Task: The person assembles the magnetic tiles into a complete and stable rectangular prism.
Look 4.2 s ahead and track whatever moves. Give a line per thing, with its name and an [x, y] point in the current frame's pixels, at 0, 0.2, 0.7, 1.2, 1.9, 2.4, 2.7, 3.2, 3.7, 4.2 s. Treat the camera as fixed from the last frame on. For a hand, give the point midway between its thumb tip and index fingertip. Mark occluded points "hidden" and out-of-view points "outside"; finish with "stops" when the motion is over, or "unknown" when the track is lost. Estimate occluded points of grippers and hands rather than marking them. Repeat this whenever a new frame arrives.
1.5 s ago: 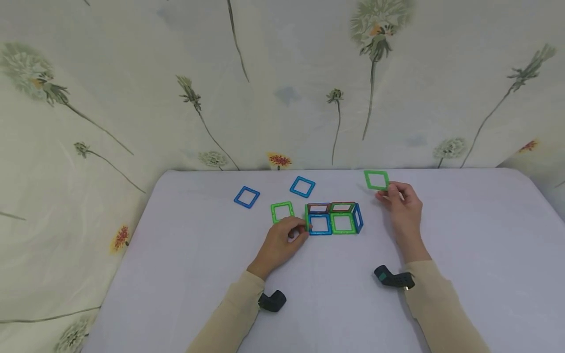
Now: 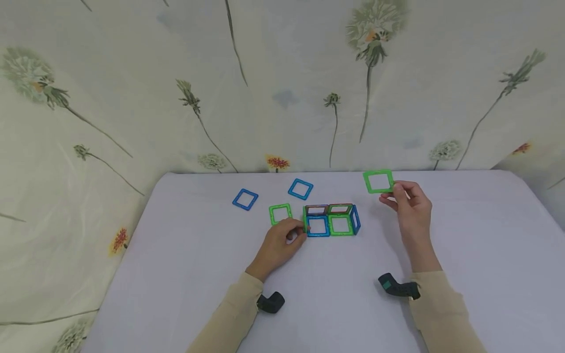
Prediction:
green square magnetic tile: [379, 181] [375, 182] [371, 185] [369, 187] [357, 193] [350, 198] [345, 201] [340, 207] [334, 213] [330, 218]
right hand: [398, 184] [396, 185] [392, 186] [391, 187] [380, 193] [373, 196] [368, 200] [362, 205] [356, 209] [350, 213]

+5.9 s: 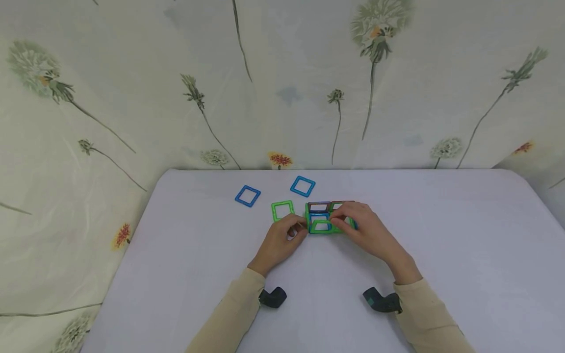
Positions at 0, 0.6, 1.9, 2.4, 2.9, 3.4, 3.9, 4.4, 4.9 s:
right hand: [341, 221] [339, 223] [337, 221] [336, 222] [335, 222] [335, 223] [335, 223] [333, 218] [308, 207]

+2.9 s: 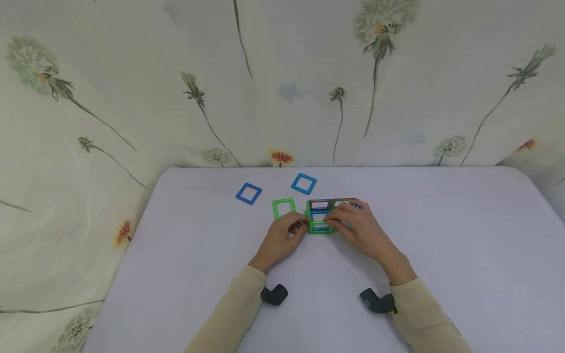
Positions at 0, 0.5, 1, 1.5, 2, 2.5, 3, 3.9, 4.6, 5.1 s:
green square magnetic tile: [283, 208] [283, 208] [283, 208] [283, 208] [283, 208] [283, 208] [282, 209] [279, 203] [289, 197] [303, 192]
right hand: [337, 222] [337, 223] [337, 223] [334, 218] [309, 206] [294, 207] [292, 208] [291, 200] [298, 187] [314, 181]

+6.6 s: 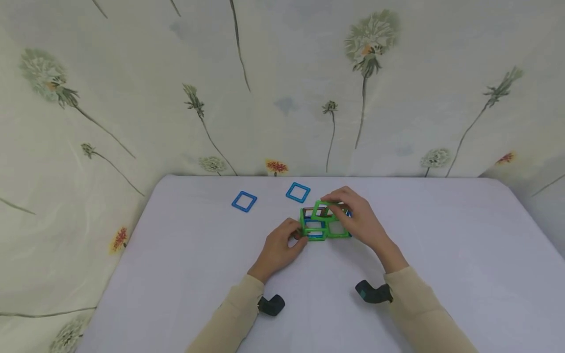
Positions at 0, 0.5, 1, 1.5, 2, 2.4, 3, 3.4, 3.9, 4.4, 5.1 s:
green square magnetic tile: [324, 211] [333, 218] [337, 224] [337, 227] [338, 229] [338, 232] stops
left hand: [316, 233] [316, 233] [316, 233] [317, 232] [316, 232] [316, 232] [316, 234] [316, 236] [316, 237] [314, 233] [303, 212]
right hand: [335, 202] [341, 211] [347, 216] [351, 223] [352, 228] [351, 231] [351, 234] [351, 237] [357, 225] [358, 232] [357, 236]

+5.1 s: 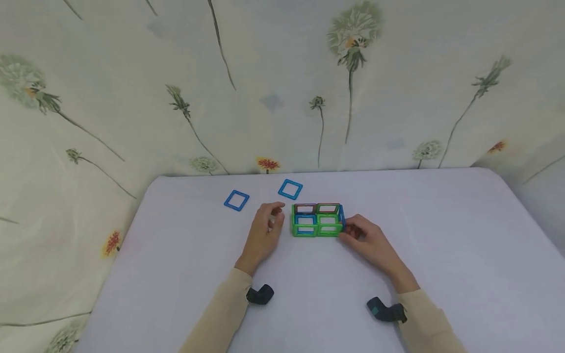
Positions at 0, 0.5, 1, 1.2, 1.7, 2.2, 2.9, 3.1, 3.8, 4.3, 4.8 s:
light blue square magnetic tile: [290, 189] [290, 189] [290, 189] [291, 192] [290, 191] [290, 192] [288, 183] [290, 183] [309, 190] [325, 202] [329, 207]
left hand: [295, 208] [296, 191] [303, 189] [305, 189] [303, 190] [302, 192] [300, 186] [301, 186] [319, 192] [332, 204] [338, 208]

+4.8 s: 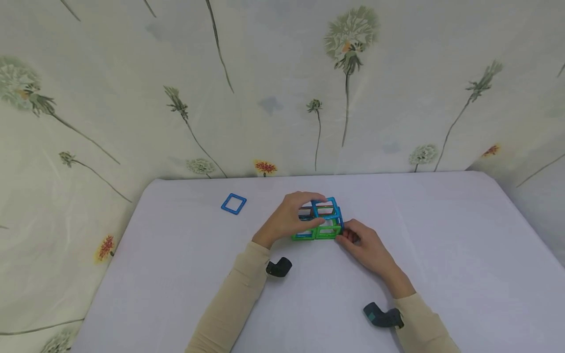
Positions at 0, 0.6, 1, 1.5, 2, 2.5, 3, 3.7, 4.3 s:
left hand: [335, 210] [337, 213] [337, 217] [336, 219] [336, 219] [335, 222] [336, 222] [331, 210] [273, 187]

